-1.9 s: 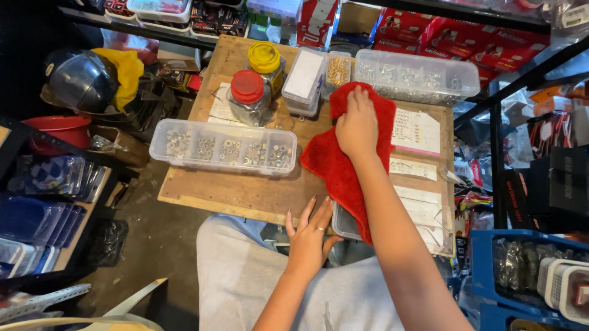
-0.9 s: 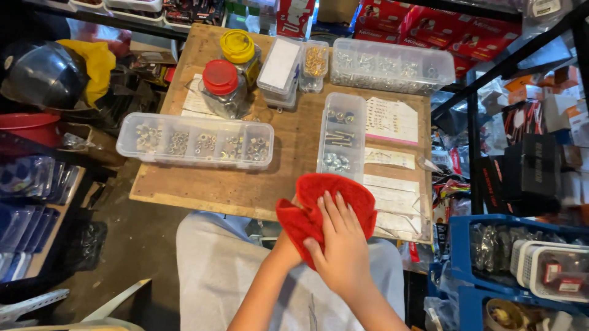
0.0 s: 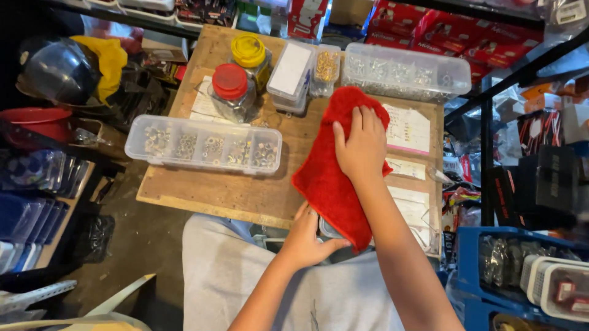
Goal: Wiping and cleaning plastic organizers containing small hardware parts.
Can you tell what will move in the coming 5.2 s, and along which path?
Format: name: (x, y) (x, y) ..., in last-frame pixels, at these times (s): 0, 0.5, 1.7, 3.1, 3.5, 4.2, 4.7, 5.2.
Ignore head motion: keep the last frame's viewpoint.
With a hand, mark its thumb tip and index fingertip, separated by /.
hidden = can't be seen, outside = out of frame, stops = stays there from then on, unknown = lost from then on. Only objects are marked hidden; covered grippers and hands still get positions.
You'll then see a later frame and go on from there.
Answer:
red cleaning cloth: (342, 167) (344, 170) (338, 234) (350, 163) (351, 164) (344, 181) (347, 165) (341, 241)
left hand: (349, 246)/(332, 197) (352, 246)/(333, 196) (357, 247)/(347, 227) (343, 237)/(328, 192) (346, 233)/(332, 203) (340, 233)/(336, 205) (345, 232)/(330, 194) (331, 220)/(327, 184)
right hand: (334, 124)/(356, 110) (322, 124)/(347, 102) (322, 270)/(330, 222) (325, 114)/(359, 96) (319, 132)/(344, 105) (326, 152)/(359, 125) (334, 122)/(359, 101) (337, 263)/(334, 230)

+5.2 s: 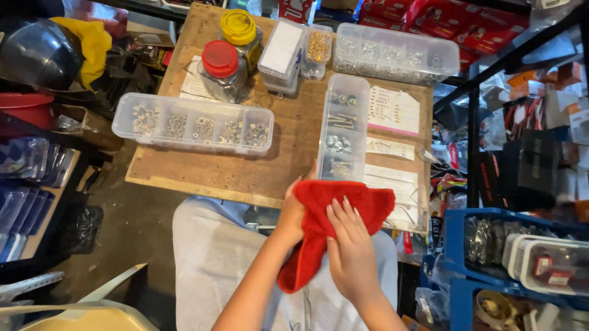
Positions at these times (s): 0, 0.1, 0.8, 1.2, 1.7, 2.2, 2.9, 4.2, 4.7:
red cleaning cloth: (333, 219) (340, 219) (405, 248) (447, 247) (477, 231) (385, 219) (353, 212) (444, 200) (441, 202)
clear compartment organizer with bolts and mixed hardware: (342, 143) (342, 143) (344, 139) (312, 169) (314, 169) (318, 173) (318, 173) (339, 173) (339, 178)
left hand: (324, 201)/(319, 167) (321, 209)/(317, 167) (369, 186)/(362, 144) (307, 231)/(328, 188) (305, 218)/(320, 179) (368, 244)/(371, 205) (370, 259)/(374, 227) (308, 204)/(284, 177) (309, 221)/(287, 185)
right hand: (330, 241)/(327, 209) (350, 250)/(338, 224) (469, 257)/(442, 238) (496, 263)/(490, 240) (551, 260)/(533, 212) (390, 242)/(391, 221) (327, 245)/(360, 209) (517, 194)/(503, 180) (513, 197)/(504, 183)

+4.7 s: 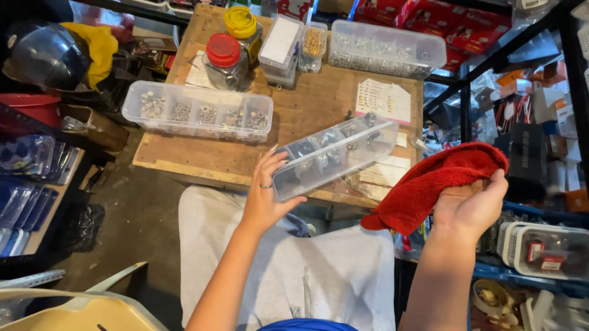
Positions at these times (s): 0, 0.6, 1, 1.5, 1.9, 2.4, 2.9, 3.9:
red cleaning cloth: (433, 181) (423, 179) (417, 186) (414, 188) (413, 187) (410, 189) (404, 190) (394, 195)
clear compartment organizer with bolts and mixed hardware: (335, 156) (339, 159) (337, 160) (334, 155) (331, 148) (329, 144) stops
left hand: (306, 200)/(285, 162) (300, 190)/(289, 177) (284, 178)/(284, 171) (276, 158)/(278, 153) (275, 150)/(276, 144) (269, 143)/(273, 139) (263, 151)/(278, 142) (267, 148)/(275, 143)
right hand: (500, 174)/(492, 161) (480, 169)/(472, 156) (475, 175)/(466, 163) (467, 178)/(457, 167) (464, 179)/(455, 169) (460, 182)/(451, 172) (446, 176)/(439, 172) (427, 183)/(419, 177)

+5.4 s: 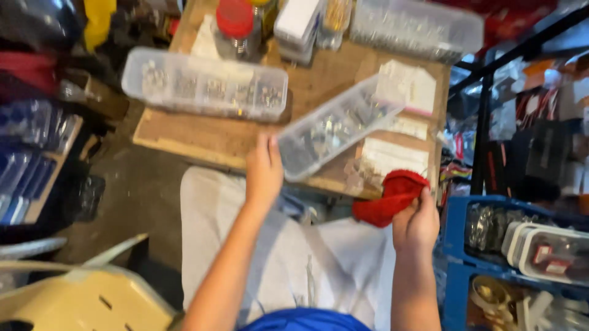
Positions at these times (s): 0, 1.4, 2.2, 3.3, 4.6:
red cleaning cloth: (391, 197) (370, 163) (374, 145) (363, 122) (392, 102)
clear compartment organizer with bolts and mixed hardware: (338, 127) (337, 134) (335, 136) (336, 141) (337, 136)
left hand: (274, 141)/(277, 144) (283, 152)/(285, 150) (306, 192)/(275, 137) (307, 193)/(271, 130) (309, 191)/(273, 130)
right hand: (427, 189)/(420, 180) (320, 129)/(314, 114) (310, 147)/(309, 116) (281, 146)/(280, 147) (348, 113)/(334, 110)

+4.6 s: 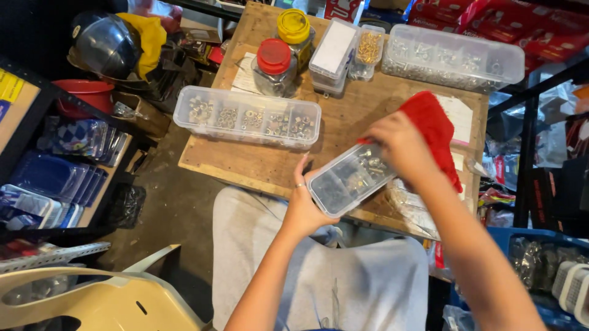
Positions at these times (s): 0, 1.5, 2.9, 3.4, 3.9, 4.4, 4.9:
red cleaning cloth: (428, 133) (430, 157) (417, 160) (382, 207) (387, 208) (432, 181) (436, 186)
left hand: (339, 219)/(306, 156) (337, 220)/(306, 157) (338, 217)/(296, 154) (339, 204)/(315, 162) (342, 213)/(297, 156) (347, 216)/(313, 158) (354, 216)/(318, 161)
right hand: (382, 142)/(368, 138) (404, 114)/(397, 112) (382, 170)/(388, 142) (316, 248)/(334, 212) (315, 243)/(341, 211) (420, 154)/(434, 139) (429, 175)/(424, 148)

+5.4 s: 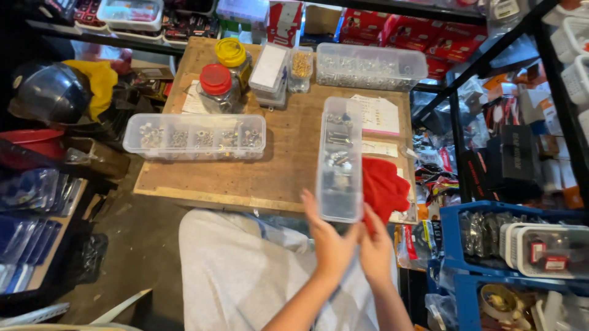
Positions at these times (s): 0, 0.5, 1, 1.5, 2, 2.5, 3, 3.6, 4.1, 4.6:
red cleaning cloth: (382, 188) (406, 242) (387, 248) (375, 223) (346, 203) (354, 197) (354, 199) (364, 193) (355, 192) (355, 192)
clear compartment organizer with bolts and mixed hardware: (340, 159) (365, 158) (360, 167) (354, 180) (336, 160) (329, 155) (328, 151) (323, 161) stops
left hand: (360, 224)/(307, 197) (370, 220)/(357, 149) (371, 199)/(367, 159) (330, 160)/(321, 150) (309, 164)/(292, 160) (303, 160)/(286, 161) (350, 170)/(353, 143) (344, 177)/(346, 147) (338, 183)/(342, 156) (336, 180)/(340, 154)
right hand: (359, 228)/(366, 208) (435, 241)/(435, 227) (416, 251)/(408, 237) (418, 222)/(407, 199) (376, 174)/(366, 159) (358, 170)/(350, 153) (345, 188)/(343, 168) (348, 175)/(346, 146) (445, 186)/(448, 176) outside

